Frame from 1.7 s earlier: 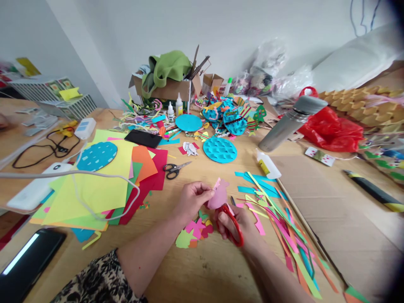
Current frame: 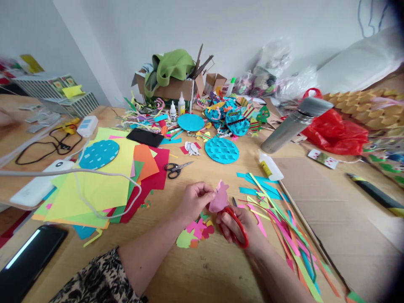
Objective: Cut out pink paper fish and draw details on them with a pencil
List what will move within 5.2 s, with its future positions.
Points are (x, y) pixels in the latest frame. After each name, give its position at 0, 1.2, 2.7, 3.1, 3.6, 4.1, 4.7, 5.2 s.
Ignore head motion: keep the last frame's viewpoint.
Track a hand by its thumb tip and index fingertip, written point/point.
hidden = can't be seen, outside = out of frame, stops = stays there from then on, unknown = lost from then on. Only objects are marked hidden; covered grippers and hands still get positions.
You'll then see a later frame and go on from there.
right hand: (216, 217)/(220, 225) (218, 213)/(214, 220) stops

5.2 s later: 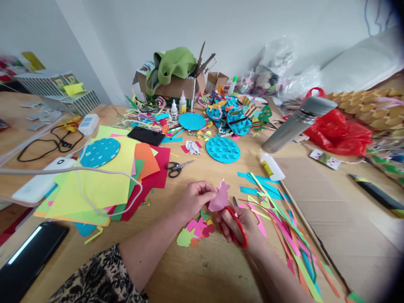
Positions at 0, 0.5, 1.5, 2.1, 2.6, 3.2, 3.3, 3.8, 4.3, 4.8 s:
right hand: (217, 214)/(215, 220) (217, 216)/(221, 224) (225, 212)/(214, 218) (218, 217)/(220, 224) (218, 218)/(223, 225) (212, 219)/(224, 224) stops

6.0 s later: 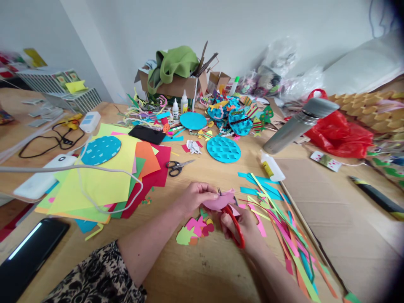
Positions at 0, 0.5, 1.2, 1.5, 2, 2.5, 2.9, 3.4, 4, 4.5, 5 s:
pink paper fish cutout: (220, 201) (219, 201) (219, 203) (219, 203) (219, 204) (218, 204) (218, 204) (218, 204) (220, 199) (217, 195) (216, 194)

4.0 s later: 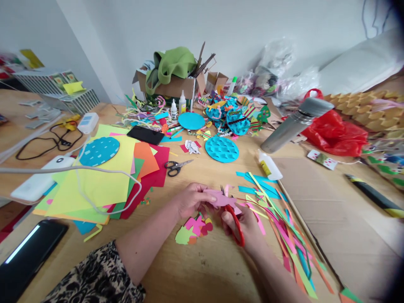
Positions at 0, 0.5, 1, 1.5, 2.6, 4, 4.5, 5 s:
pink paper fish cutout: (218, 199) (215, 194) (214, 193) (212, 192) (212, 192) (212, 192) (213, 189) (214, 189)
left hand: (219, 201)/(219, 201) (216, 191)/(216, 192) (219, 194)/(217, 197) stops
right hand: (214, 216)/(226, 221) (211, 215)/(226, 222) (210, 216)/(226, 223) (211, 215)/(223, 222) (211, 215)/(213, 216) (210, 215)/(223, 224) (210, 216)/(223, 224) (211, 214)/(212, 215)

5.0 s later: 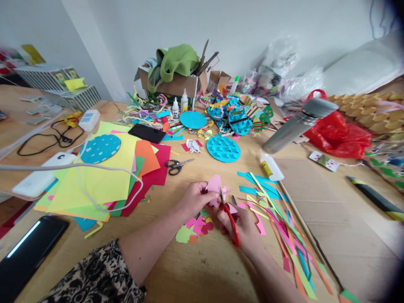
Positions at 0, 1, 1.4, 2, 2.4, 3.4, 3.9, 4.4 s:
right hand: (212, 213)/(213, 214) (212, 213)/(217, 220) (212, 213)/(216, 219) (213, 213)/(220, 222) (212, 215)/(220, 221) (213, 215)/(214, 219) (212, 215)/(218, 223) (213, 215)/(223, 225)

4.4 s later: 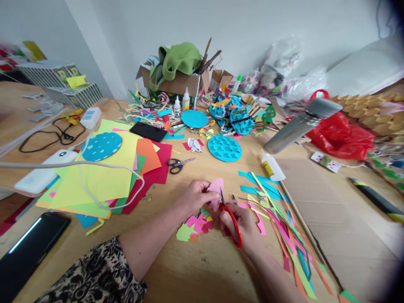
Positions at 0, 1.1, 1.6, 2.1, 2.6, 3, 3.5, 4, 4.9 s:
right hand: (214, 214)/(224, 224) (214, 214)/(224, 224) (220, 213)/(220, 221) (225, 210)/(220, 223) (228, 210)/(218, 219) (227, 208)/(217, 217) (220, 210)/(218, 219) (227, 206)/(219, 219) (228, 206)/(218, 218)

